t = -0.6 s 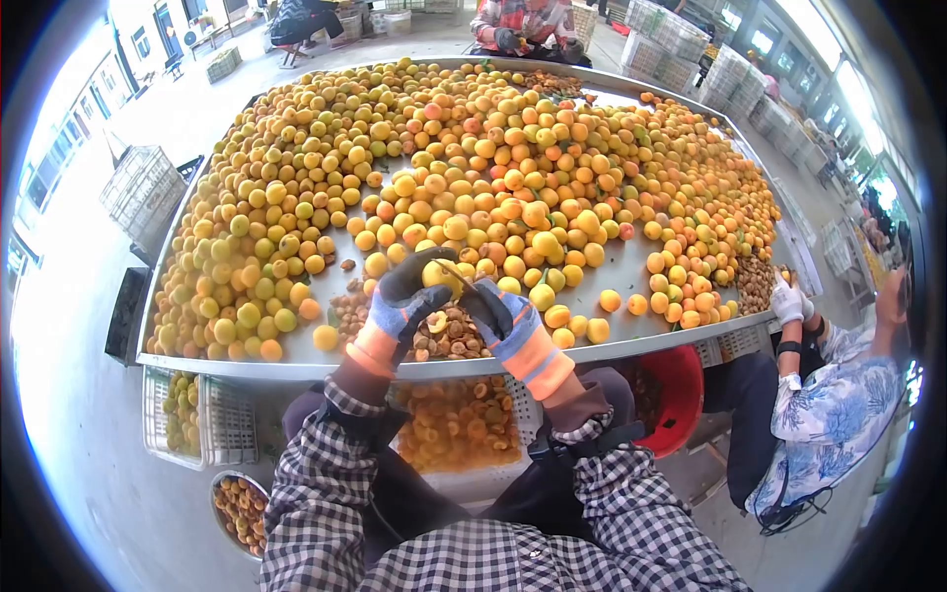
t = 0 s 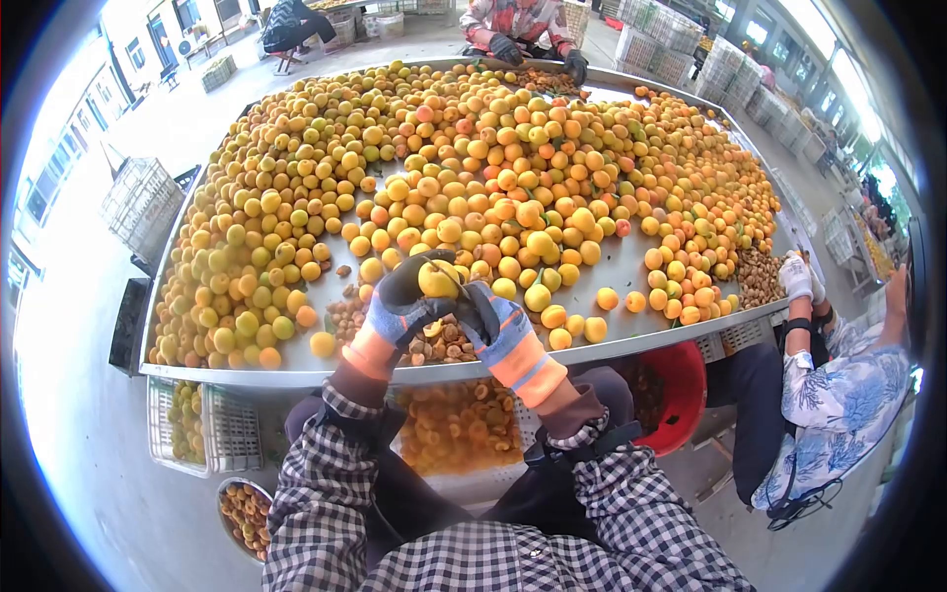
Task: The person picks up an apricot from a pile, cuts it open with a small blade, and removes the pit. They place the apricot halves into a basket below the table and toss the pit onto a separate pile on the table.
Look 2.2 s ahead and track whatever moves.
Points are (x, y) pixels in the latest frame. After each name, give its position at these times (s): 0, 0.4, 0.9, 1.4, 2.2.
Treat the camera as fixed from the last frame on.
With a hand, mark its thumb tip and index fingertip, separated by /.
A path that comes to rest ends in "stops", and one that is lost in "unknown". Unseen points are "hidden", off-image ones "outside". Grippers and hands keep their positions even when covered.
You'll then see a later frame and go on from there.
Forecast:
small knife: (454, 283) (452, 305) (449, 308) hidden hidden
left hand: (451, 306)/(447, 257) (420, 280)/(446, 264) (418, 276)/(442, 267) (444, 292)/(451, 272) (451, 287)/(453, 268)
right hand: (463, 324)/(467, 287) (449, 325)/(452, 296) (450, 328)/(455, 294) (446, 324)/(452, 307) (459, 320)/(464, 293)

